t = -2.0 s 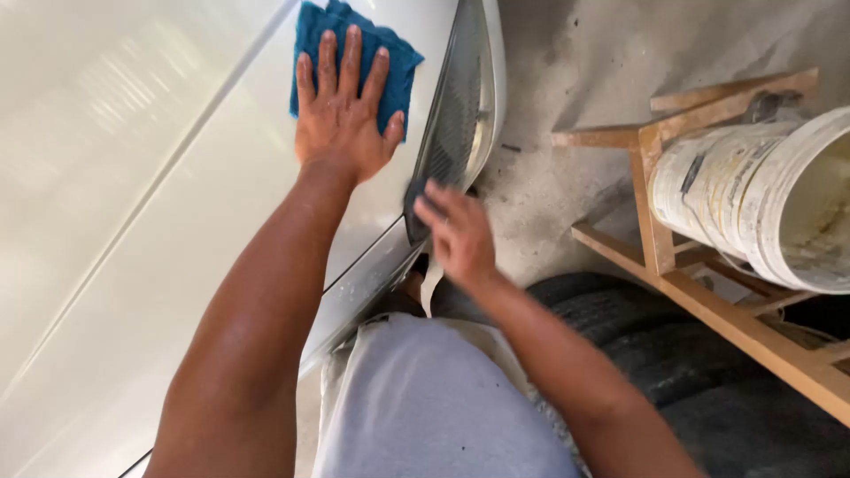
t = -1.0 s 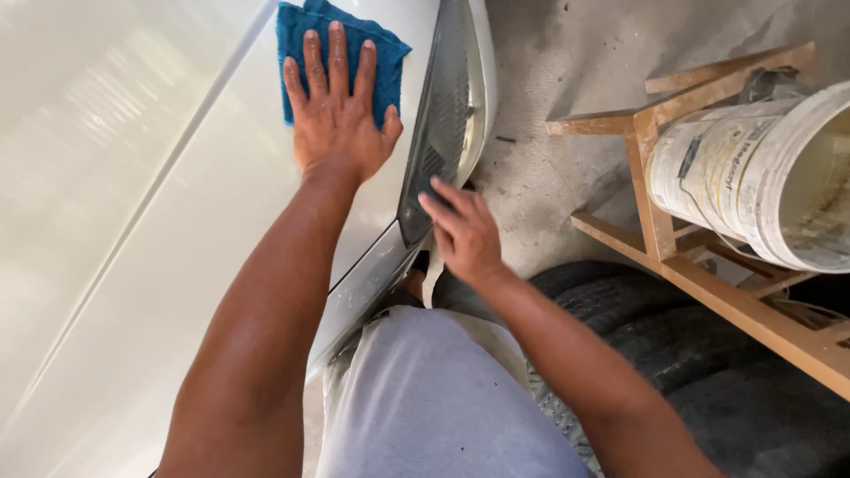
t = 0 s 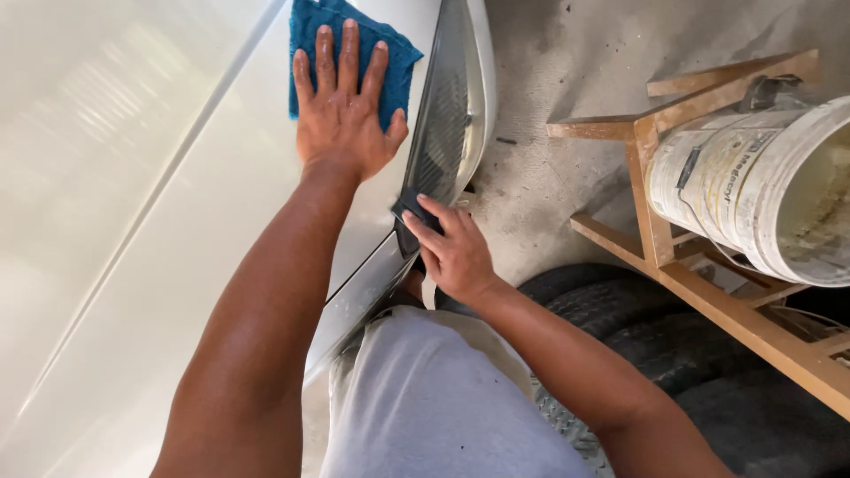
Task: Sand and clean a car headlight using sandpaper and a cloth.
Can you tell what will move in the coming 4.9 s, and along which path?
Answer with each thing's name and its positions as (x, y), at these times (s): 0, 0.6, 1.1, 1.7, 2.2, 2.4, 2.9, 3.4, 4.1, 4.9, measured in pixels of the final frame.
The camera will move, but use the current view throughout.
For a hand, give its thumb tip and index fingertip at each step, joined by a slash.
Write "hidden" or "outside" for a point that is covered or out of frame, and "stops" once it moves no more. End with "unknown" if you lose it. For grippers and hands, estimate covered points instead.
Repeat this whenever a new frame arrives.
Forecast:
blue cloth: (352, 60) (350, 67) (370, 44) (367, 34) (365, 34) (365, 35) (364, 32) (367, 31) (369, 37) (373, 37)
dark folded sandpaper: (416, 211) (436, 214) (435, 197) (442, 158) (454, 49) (452, 108) (477, 102) (470, 4) (460, 78) (456, 138)
left hand: (398, 113)/(378, 39) (397, 112)/(380, 39) (412, 100)/(401, 25) (401, 93)/(392, 28) stops
right hand: (430, 234)/(409, 204) (439, 228)/(420, 200) (439, 222)/(420, 194) (444, 188)/(434, 154) (450, 70)/(448, 23) (455, 136)/(447, 97) (473, 111)/(476, 78) (470, 18)/outside (461, 112)/(453, 69) (468, 169)/(449, 128)

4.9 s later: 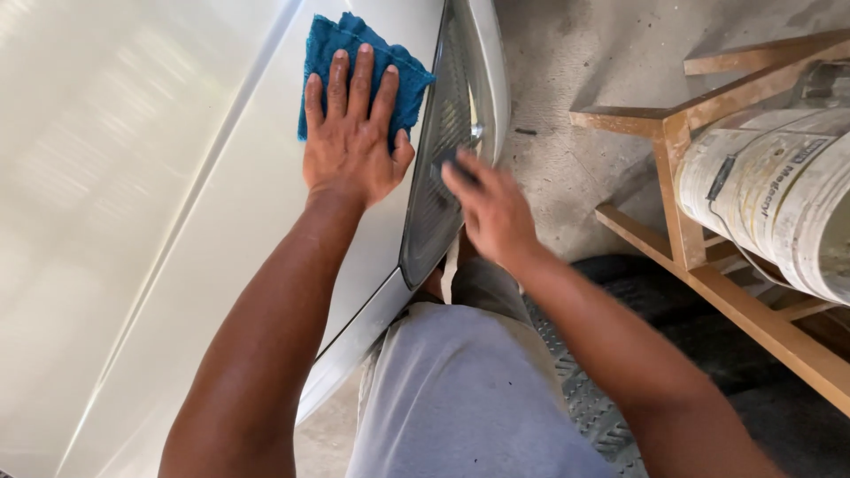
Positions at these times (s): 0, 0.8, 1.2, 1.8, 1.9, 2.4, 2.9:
blue cloth: (363, 80) (364, 78) (363, 83) (366, 94) stops
dark folded sandpaper: (456, 175) (459, 50) (446, 214) (445, 221) (469, 149) (486, 181) (483, 193)
right hand: (470, 204)/(446, 167) (468, 87)/(457, 45) (451, 235)/(429, 211) (450, 245)/(433, 218) (467, 177)/(463, 139) (479, 200)/(487, 170) (478, 209)/(491, 183)

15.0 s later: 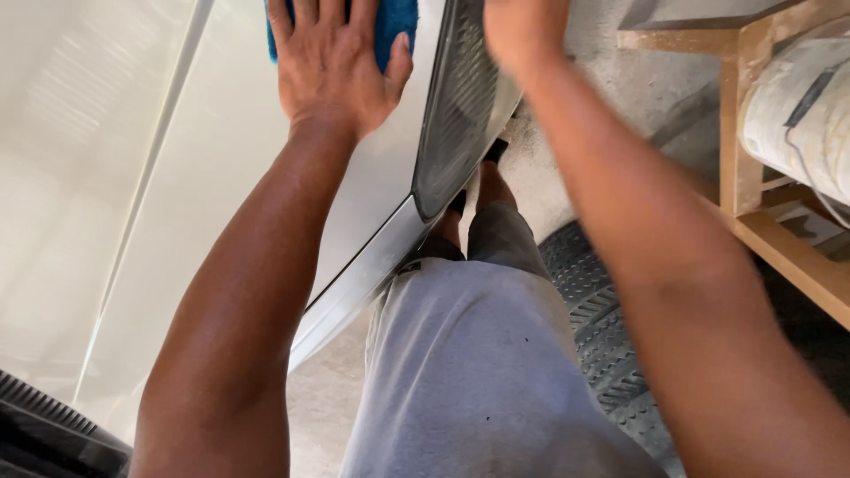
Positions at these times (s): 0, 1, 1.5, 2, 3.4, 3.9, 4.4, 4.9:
blue cloth: (345, 20) outside (438, 109) (390, 122) (847, 87) (847, 87) (807, 103) outside
dark folded sandpaper: hidden (599, 179) (628, 186) (641, 240) outside outside outside outside
left hand: (398, 40)/outside outside (489, 175)/(502, 137) (446, 217)/(467, 188) outside outside outside outside
right hand: outside (609, 181)/(599, 155) (640, 188)/(634, 162) (657, 241)/(649, 209) outside outside outside outside

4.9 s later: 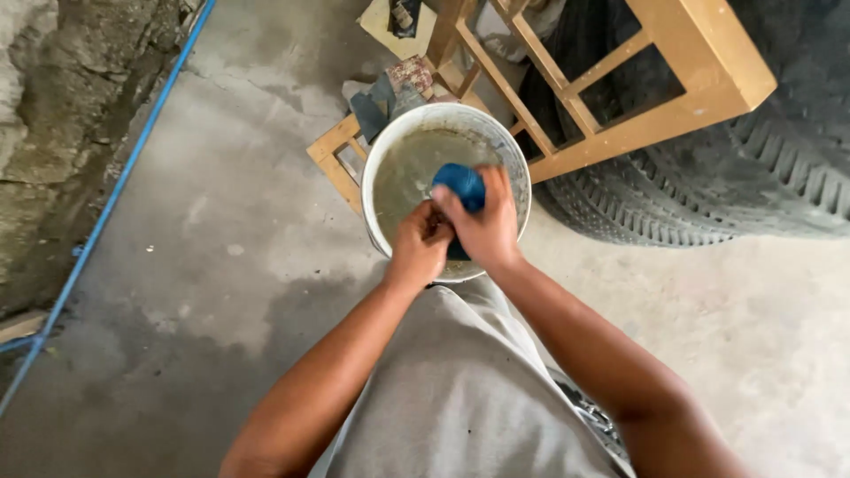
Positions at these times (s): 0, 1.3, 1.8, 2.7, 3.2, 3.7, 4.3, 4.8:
blue cloth: (460, 187) (452, 245) outside outside outside stops
dark folded sandpaper: (454, 243) (417, 245) (422, 346) (422, 414) hidden hidden outside outside
left hand: (448, 221)/(452, 210) (419, 241)/(425, 240) (422, 346)/(428, 341) (419, 417)/(436, 404) outside outside outside outside
right hand: (439, 191)/(466, 178) (460, 240)/(465, 240) outside outside outside outside outside outside

